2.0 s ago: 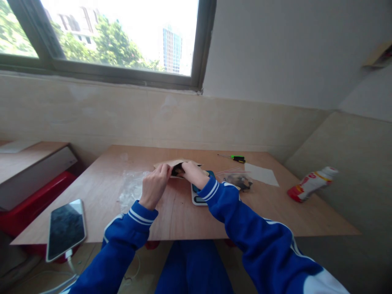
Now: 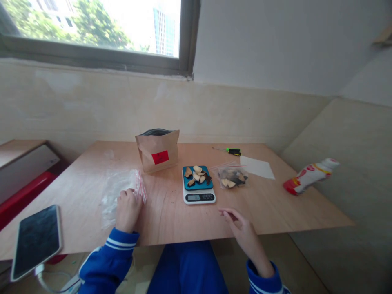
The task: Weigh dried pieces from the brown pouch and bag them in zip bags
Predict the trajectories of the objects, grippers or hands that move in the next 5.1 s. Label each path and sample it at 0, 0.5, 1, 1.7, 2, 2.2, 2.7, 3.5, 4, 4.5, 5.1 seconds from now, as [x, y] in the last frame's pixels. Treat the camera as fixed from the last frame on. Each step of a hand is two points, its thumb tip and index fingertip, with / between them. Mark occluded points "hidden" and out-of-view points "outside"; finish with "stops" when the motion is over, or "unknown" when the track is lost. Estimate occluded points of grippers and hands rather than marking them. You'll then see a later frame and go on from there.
handful of dried pieces: [198, 176] [198, 176] [198, 176] [198, 176] [198, 176] [198, 176] [198, 176] [202, 173] [200, 159] [188, 179] [171, 188]
clear zip bag: [130, 189] [137, 195] [142, 196] [150, 194] [147, 201] [151, 188] [170, 183] [177, 182] [179, 182] [180, 184] [171, 183]
clear zip bag: hidden hidden hidden [133, 205] [138, 211] [144, 204] stops
left hand: [142, 195]/[140, 194] [145, 197]/[142, 202] [156, 202]/[155, 202] [136, 196]/[135, 194] [143, 197]/[141, 197] [160, 198]/[161, 197] [165, 185]/[164, 186] [175, 172]/[171, 176] [178, 171]/[176, 174] [175, 172]/[173, 177] [161, 169]/[159, 176]
right hand: [225, 213]/[219, 212] [183, 214]/[176, 216] [155, 194]/[154, 194] [161, 192]/[161, 197] [156, 196]/[160, 190] [161, 194]/[162, 189] [195, 188]/[191, 186] [199, 174]/[197, 166] [205, 152]/[194, 154] [188, 166]/[183, 176] [208, 177]/[205, 173]

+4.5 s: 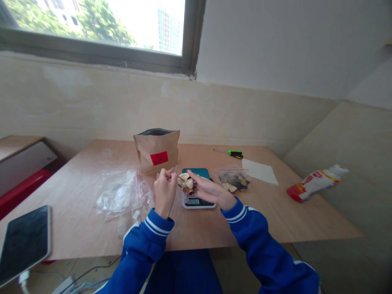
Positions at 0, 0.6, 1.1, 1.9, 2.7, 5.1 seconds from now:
handful of dried pieces: [186, 183] [169, 192] [170, 192] [170, 188] [171, 189] hidden
clear zip bag: [178, 188] [169, 186] [171, 187] [170, 187] [171, 187] hidden
left hand: [173, 174]/[171, 180] [158, 172]/[155, 179] [162, 174]/[159, 182] stops
right hand: [187, 169]/[182, 179] [208, 181]/[204, 176] [198, 173]/[194, 171] [188, 182]/[185, 180] [185, 185]/[182, 174] [181, 173]/[180, 170]

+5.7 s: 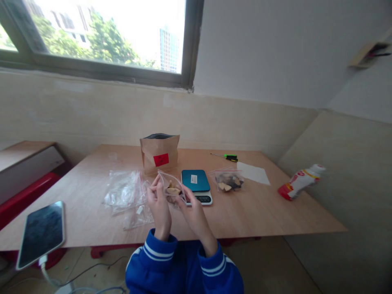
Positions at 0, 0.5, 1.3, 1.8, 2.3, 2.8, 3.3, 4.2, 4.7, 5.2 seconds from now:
handful of dried pieces: [173, 192] [188, 207] [191, 213] [191, 213] [194, 210] [195, 212] [193, 208] [189, 200] [188, 200] [188, 204]
clear zip bag: [171, 189] [188, 204] [191, 210] [192, 209] [193, 208] [194, 209] [192, 205] [188, 197] [188, 197] [187, 201]
left hand: [160, 183]/[162, 188] [170, 189]/[169, 185] [168, 197]/[167, 205] [167, 195]/[168, 202] [176, 199]/[174, 201] [176, 199]/[175, 200] [180, 197]/[180, 197] [185, 191]/[184, 191] stops
right hand: [176, 200]/[178, 184] [207, 195]/[196, 196] [220, 195]/[210, 202] [219, 195]/[209, 198] [217, 194]/[211, 195] [219, 195]/[212, 198] [207, 197]/[206, 199] [195, 191]/[193, 192] [193, 187]/[191, 192] [192, 189]/[187, 194]

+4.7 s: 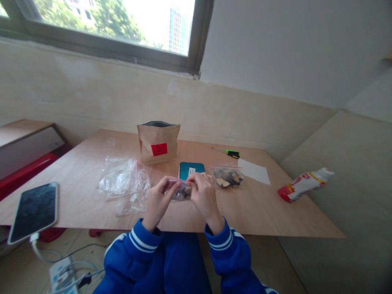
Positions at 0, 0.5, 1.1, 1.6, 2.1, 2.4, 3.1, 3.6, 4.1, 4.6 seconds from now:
handful of dried pieces: [183, 193] [182, 197] [179, 197] [181, 197] [184, 201] [184, 202] [191, 201] [227, 188] [225, 175] hidden
clear zip bag: [183, 190] [181, 193] [178, 194] [181, 195] [184, 197] [184, 198] [193, 197] [230, 184] [225, 172] [224, 164]
left hand: [180, 184]/[180, 184] [180, 186]/[180, 185] [176, 187]/[176, 185] [177, 187]/[176, 188] [169, 181]/[171, 191] [168, 179]/[168, 193] [162, 182]/[170, 191] [147, 177]/[154, 184] [146, 138]/[144, 123] [158, 149]/[161, 149]
right hand: [189, 181]/[186, 185] [188, 182]/[182, 186] [185, 186]/[181, 190] [193, 187]/[187, 190] [203, 187]/[198, 194] [204, 187]/[198, 193] [207, 190]/[207, 190] [236, 178]/[248, 174] [222, 173]/[232, 171] [181, 140]/[170, 138]

